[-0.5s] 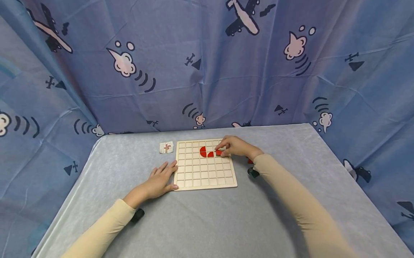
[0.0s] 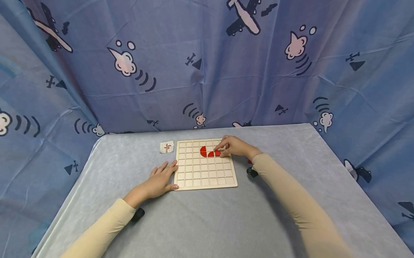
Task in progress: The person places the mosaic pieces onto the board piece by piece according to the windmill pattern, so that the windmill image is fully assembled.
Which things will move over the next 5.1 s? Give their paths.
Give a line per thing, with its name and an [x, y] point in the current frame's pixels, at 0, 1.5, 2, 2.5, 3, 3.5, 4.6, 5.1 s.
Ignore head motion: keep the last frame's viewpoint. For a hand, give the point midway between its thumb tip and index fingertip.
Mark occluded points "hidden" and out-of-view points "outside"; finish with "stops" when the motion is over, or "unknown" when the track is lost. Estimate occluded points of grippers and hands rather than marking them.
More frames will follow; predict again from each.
right hand: [223, 153] [223, 153] [223, 153] [223, 153] [224, 150] [235, 143] [260, 151] [264, 151]

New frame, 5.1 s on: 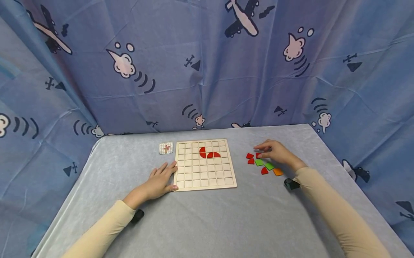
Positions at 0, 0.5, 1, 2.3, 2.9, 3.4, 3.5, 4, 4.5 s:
red quarter-circle mosaic piece: [258, 156] [258, 156] [258, 155] [259, 155] [256, 154] [244, 154] [241, 154] [223, 156] [209, 157]
right hand: [263, 152] [264, 153] [264, 154] [265, 154] [263, 154] [252, 155] [248, 155] [230, 157] [217, 160]

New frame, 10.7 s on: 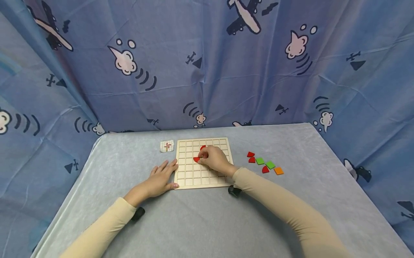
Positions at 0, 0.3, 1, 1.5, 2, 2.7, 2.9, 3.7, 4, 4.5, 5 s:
red quarter-circle mosaic piece: [250, 154] [250, 154] [250, 154] [250, 154] [250, 154] [250, 154] [250, 154] [250, 153] [250, 153] [246, 154] [229, 155]
right hand: [205, 159] [207, 159] [234, 148] [254, 147] [256, 152] [256, 153] [256, 154] [256, 153] [255, 153] [251, 154] [235, 156]

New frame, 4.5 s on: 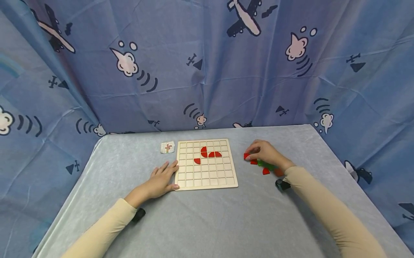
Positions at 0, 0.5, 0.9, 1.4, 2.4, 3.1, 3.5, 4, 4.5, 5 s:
red quarter-circle mosaic piece: [246, 156] [229, 157] [215, 158] [206, 159] stops
right hand: [251, 156] [235, 157] [220, 158] [212, 159] [210, 161] [210, 160] [209, 160] [209, 160] [216, 153] [245, 153]

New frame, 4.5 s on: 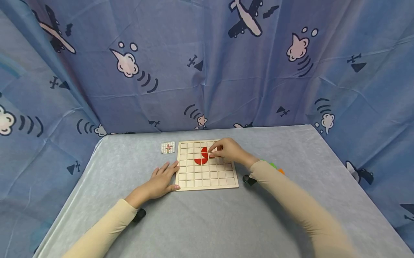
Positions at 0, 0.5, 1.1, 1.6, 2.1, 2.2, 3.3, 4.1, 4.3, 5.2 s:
right hand: [217, 153] [246, 154] [265, 161] [262, 162] [261, 162] [261, 162] [259, 162] stops

